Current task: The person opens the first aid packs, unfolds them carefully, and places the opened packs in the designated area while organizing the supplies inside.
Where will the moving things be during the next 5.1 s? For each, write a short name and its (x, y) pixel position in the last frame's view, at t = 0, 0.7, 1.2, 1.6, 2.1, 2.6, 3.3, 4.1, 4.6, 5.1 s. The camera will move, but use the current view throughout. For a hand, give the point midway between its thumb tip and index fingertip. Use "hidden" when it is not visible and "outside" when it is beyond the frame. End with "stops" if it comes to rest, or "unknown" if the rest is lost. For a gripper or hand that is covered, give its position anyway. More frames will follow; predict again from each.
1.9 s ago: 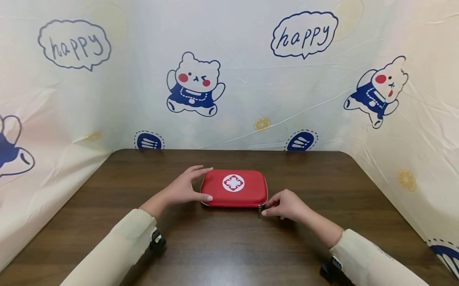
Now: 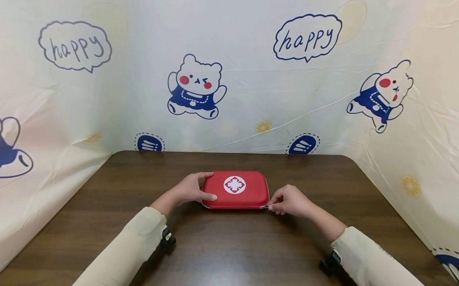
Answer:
left hand: (207, 185) (209, 186) (209, 185) (209, 184) (206, 177) (202, 174) (213, 183) (213, 183) (214, 185) (218, 187)
right hand: (264, 209) (267, 190) (265, 185) (263, 183) (262, 185) (256, 201) (248, 207) (250, 206) (252, 198) (254, 193)

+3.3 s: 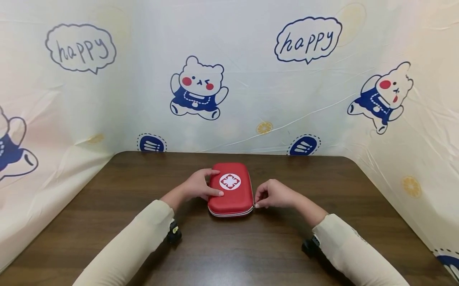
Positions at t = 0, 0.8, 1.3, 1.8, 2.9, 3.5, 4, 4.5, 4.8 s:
red first aid case: (231, 189) (230, 189) (232, 190) (234, 193) (237, 204) (236, 202) (236, 201) (236, 196) (235, 192)
left hand: (214, 183) (214, 183) (216, 185) (219, 187) (223, 195) (216, 191) (211, 196) (203, 189) (202, 184)
right hand: (249, 207) (251, 206) (253, 198) (255, 193) (264, 187) (267, 192) (268, 196) (269, 202) (264, 204)

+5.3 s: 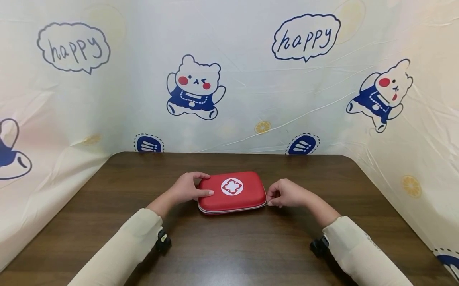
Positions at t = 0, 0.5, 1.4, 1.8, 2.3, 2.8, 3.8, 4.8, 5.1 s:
red first aid case: (232, 192) (232, 193) (233, 196) (233, 199) (235, 203) (236, 202) (236, 201) (236, 199) (236, 193)
left hand: (204, 185) (204, 185) (206, 187) (208, 189) (209, 190) (209, 191) (207, 199) (202, 178) (201, 171)
right hand: (263, 205) (265, 200) (265, 191) (264, 189) (259, 187) (260, 188) (259, 196) (264, 183) (262, 173)

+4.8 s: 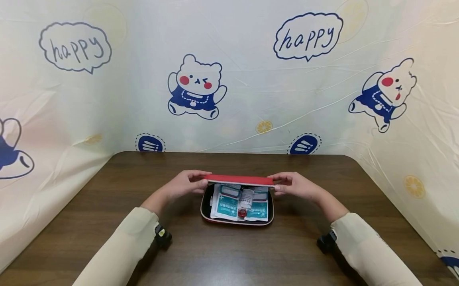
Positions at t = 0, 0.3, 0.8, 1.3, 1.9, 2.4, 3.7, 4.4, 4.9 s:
teal and white dressing packet: (257, 206) (257, 206) (257, 206) (257, 206) (257, 206) (257, 206) (260, 207) (266, 202) (270, 196)
right hand: (265, 184) (263, 173) (260, 168) (261, 171) (260, 174) (260, 176) (258, 192) (262, 186) (267, 180)

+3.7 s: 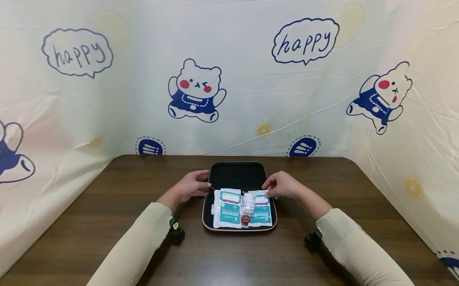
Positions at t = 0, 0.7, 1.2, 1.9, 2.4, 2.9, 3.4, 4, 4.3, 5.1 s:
teal and white dressing packet: (260, 209) (266, 204) (269, 198) (268, 185) (265, 175) (260, 167) (254, 158) (250, 153) (250, 155) (252, 159)
right hand: (258, 194) (262, 188) (266, 182) (267, 169) (265, 161) (261, 153) (257, 146) (254, 142) (253, 144) (256, 147)

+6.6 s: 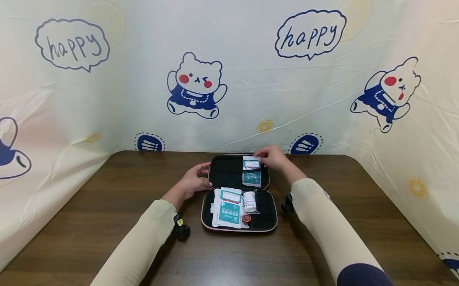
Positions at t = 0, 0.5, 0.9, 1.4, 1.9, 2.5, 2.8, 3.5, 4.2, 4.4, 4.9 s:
teal and white dressing packet: (230, 207) (230, 207) (230, 207) (230, 207) (230, 207) (230, 207) (230, 207) (230, 208) (230, 199) (232, 194) (236, 185)
right hand: (250, 158) (251, 157) (253, 157) (252, 160) (245, 166) (232, 173) (225, 177) (223, 192) (228, 186) (230, 182) (234, 173)

